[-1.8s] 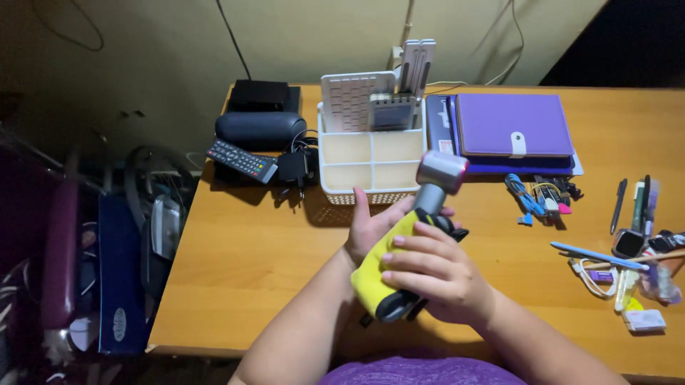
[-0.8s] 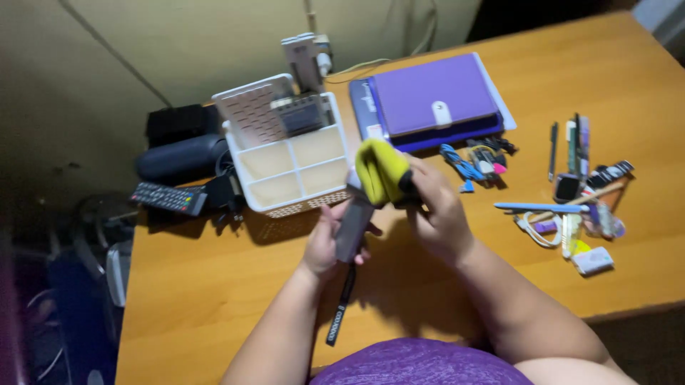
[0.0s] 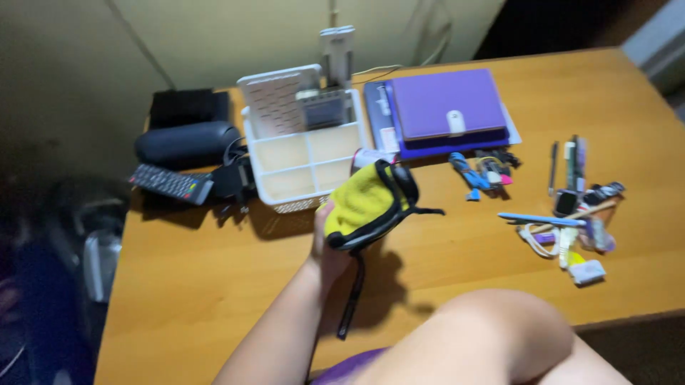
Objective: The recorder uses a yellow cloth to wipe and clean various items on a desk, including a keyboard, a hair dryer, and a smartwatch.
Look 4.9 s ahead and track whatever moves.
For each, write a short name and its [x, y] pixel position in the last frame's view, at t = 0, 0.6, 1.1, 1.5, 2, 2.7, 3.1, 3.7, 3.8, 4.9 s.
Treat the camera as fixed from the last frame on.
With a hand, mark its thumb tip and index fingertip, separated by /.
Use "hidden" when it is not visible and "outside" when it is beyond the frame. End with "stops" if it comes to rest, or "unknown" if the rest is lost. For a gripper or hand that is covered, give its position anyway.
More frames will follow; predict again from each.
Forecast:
gray and pink handheld fan (mini hair dryer style): [366, 167] [355, 163] [368, 219] [356, 231] [364, 183] [369, 220] [385, 175] [395, 200] [394, 200] [387, 201]
yellow cloth with black trim: [369, 205] [356, 192] [410, 180] [387, 188] [338, 270] [418, 169] [379, 218] [353, 260] [374, 228] [345, 282]
left hand: [331, 196]/[365, 189] [308, 199]/[358, 191] [304, 207]/[370, 201] [306, 203]/[370, 202] [323, 192]/[378, 183] [344, 222]/[376, 212] [325, 202]/[374, 203] [327, 193]/[384, 199] [331, 204]/[377, 212] [328, 190]/[392, 195]
right hand: outside/[362, 347] [357, 264]/[318, 225] [434, 205]/[423, 168] [416, 203]/[393, 181] [363, 281]/[337, 274] [428, 194]/[423, 158] [400, 231]/[383, 213] [375, 262]/[356, 252] [394, 231]/[377, 220] [368, 288]/[342, 280]

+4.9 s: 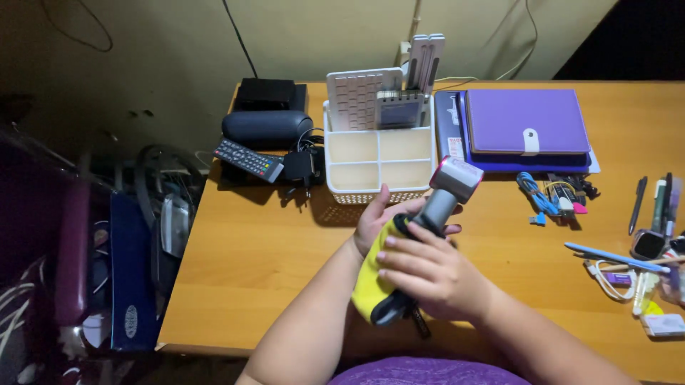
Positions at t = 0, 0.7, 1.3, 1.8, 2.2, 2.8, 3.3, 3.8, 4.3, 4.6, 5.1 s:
gray and pink handheld fan (mini hair dryer style): [441, 203] [418, 211] [452, 176] [434, 177] [417, 208] [437, 202] [439, 224] [442, 235] [434, 225] [470, 209] [466, 212]
yellow cloth with black trim: [385, 273] [475, 170] [412, 217] [409, 238] [487, 174] [439, 212] [487, 189] [486, 197] [499, 192] [456, 246] [455, 267]
left hand: [382, 182]/[448, 198] [391, 196]/[428, 206] [374, 180]/[431, 188] [404, 195]/[433, 201] [401, 198]/[436, 216] [426, 217]/[446, 224] [443, 248]/[445, 228] [439, 253]/[451, 217] [435, 251]/[437, 211] [457, 235]/[469, 220] [437, 205]/[465, 215]
right hand: [407, 284]/[382, 270] [475, 205]/[479, 169] [424, 240]/[401, 226] [426, 244]/[406, 239] [504, 182]/[508, 155] [453, 241]/[425, 218] [501, 216]/[487, 192] [495, 239]/[494, 201] [507, 212]/[512, 182] [487, 261]/[463, 235] [484, 275]/[455, 262]

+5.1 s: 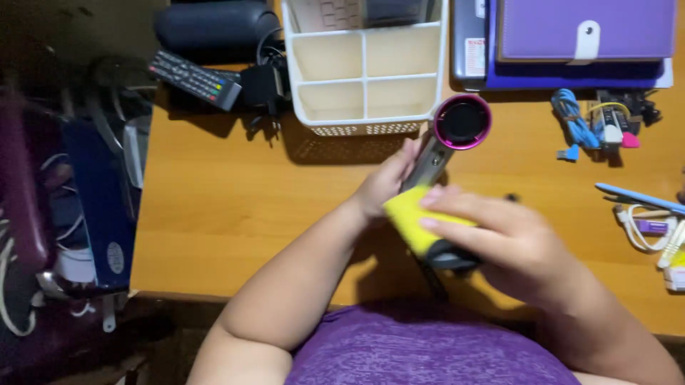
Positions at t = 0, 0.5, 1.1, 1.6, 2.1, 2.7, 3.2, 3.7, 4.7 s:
gray and pink handheld fan (mini hair dryer style): [443, 147] [414, 152] [416, 151] [394, 187] [407, 170] [382, 187] [407, 157] [412, 178] [442, 199]
yellow cloth with black trim: [428, 225] [384, 216] [381, 219] [448, 148] [463, 136] [453, 136] [516, 153] [548, 143] [574, 101]
left hand: [410, 141]/[442, 150] [393, 155]/[416, 147] [386, 149]/[414, 150] [395, 157]/[422, 143] [394, 151]/[426, 140] [382, 165]/[402, 150] [370, 171]/[436, 166] [391, 174]/[447, 172] [421, 205]/[441, 213]
right hand: [463, 231]/[429, 220] [412, 237]/[380, 222] [402, 242]/[370, 232] [453, 182]/[423, 159] [481, 163]/[456, 143] [451, 171]/[435, 154] [535, 142]/[562, 91] [569, 139]/[608, 87] [568, 115]/[595, 83]

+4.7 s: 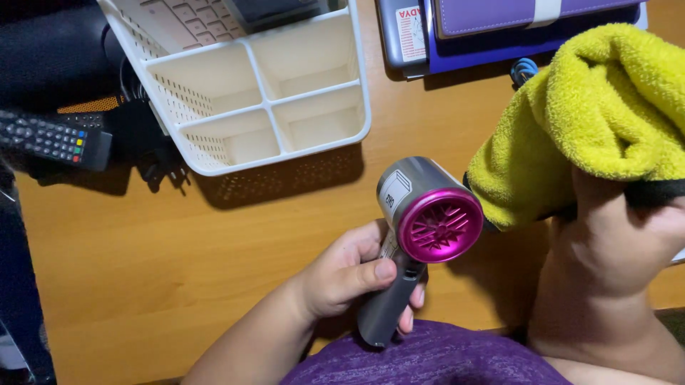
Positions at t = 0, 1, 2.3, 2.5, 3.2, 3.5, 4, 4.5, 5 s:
gray and pink handheld fan (mini hair dryer style): [413, 244] [384, 136] [430, 163] [375, 181] [317, 229] [381, 149] [400, 154] [388, 158] [328, 147]
yellow cloth with black trim: [583, 123] [328, 277] [373, 305] [419, 289] [342, 249] [332, 300] [339, 305] [334, 293] [273, 300]
left hand: [385, 264]/[416, 254] [341, 155]/[392, 138] [395, 155]/[443, 168] [349, 163]/[392, 188] [302, 198]/[341, 229] [352, 172]/[381, 164] [365, 153]/[409, 185] [344, 167]/[386, 199] [337, 164]/[376, 196]
right hand: [574, 147]/[615, 94] [364, 271]/[324, 259] [393, 329]/[343, 307] [453, 277]/[399, 266] [376, 251]/[330, 220] [380, 299]/[337, 285] [358, 327]/[315, 309] [347, 320]/[298, 301] [304, 310]/[257, 295]

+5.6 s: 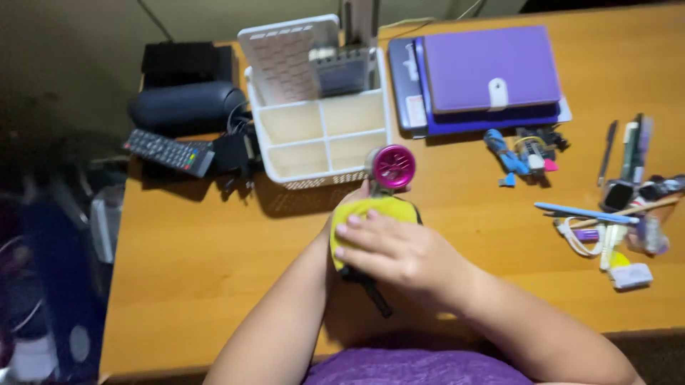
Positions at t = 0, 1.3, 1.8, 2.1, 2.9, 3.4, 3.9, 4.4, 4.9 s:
gray and pink handheld fan (mini hair dryer style): [389, 178] [382, 174] [255, 12] [296, 44] [300, 52] [304, 53] [311, 54] [316, 49] [321, 47]
yellow cloth with black trim: [372, 233] [407, 231] [485, 229] [471, 232] stops
small white keyboard: [287, 60] [287, 60] [287, 60] [287, 60] [346, 81] [352, 73] [354, 70] [362, 68] [375, 62]
folded silver laptop stand: [361, 24] [361, 24] [361, 24] [361, 24] hidden hidden hidden [423, 59] [424, 54]
left hand: [379, 179]/[412, 198] [360, 176]/[402, 175] [288, 51]/[273, 10] [316, 82]/[304, 50] [316, 88]/[300, 62] [321, 87]/[306, 61] [325, 92]/[312, 59] [331, 81]/[318, 53] [337, 79]/[321, 54]
right hand: [376, 254]/[351, 235] [429, 239]/[405, 213] [478, 218]/[462, 179] [446, 188]/[444, 139] [376, 61]/[382, 65] [383, 52]/[387, 52] [376, 47]/[376, 44] [416, 29]/[420, 23] [414, 50]/[414, 51]

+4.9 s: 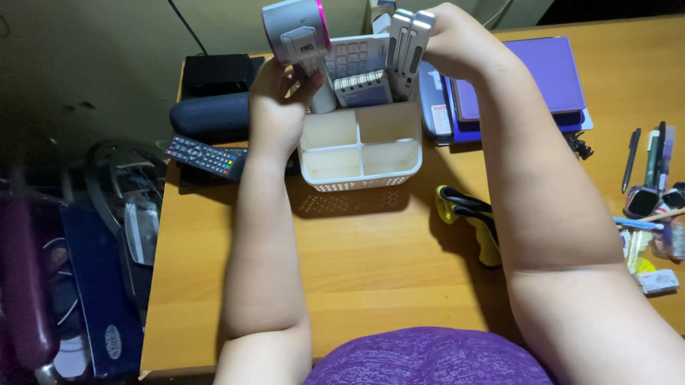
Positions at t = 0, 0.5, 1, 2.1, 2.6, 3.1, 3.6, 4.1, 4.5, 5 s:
gray and pink handheld fan (mini hair dryer style): [303, 49] [305, 50] [300, 50] [291, 47] [305, 70] [311, 76] stops
small white keyboard: [359, 62] [362, 60] [355, 64] [358, 53] [366, 61] [368, 52] [365, 43] stops
folded silver laptop stand: [407, 51] [415, 50] [410, 53] [406, 53] [415, 52] [415, 48] [410, 39] [415, 24] stops
left hand: [321, 80]/[304, 56] [319, 83]/[302, 51] [315, 79]/[300, 50] [312, 80]/[290, 49] [323, 103]/[305, 63] [322, 92]/[280, 38] [332, 91]/[297, 53] [316, 83]/[267, 37] [503, 261]/[527, 214] [504, 249]/[517, 211]
right hand: [396, 48]/[396, 49] [409, 38]/[410, 41] [419, 51]/[415, 38] [409, 50]/[405, 33] [398, 67]/[398, 49] [406, 46]/[407, 21] [405, 43]/[404, 29] [655, 160]/[657, 137] [561, 262]/[576, 228] [543, 162]/[558, 159]

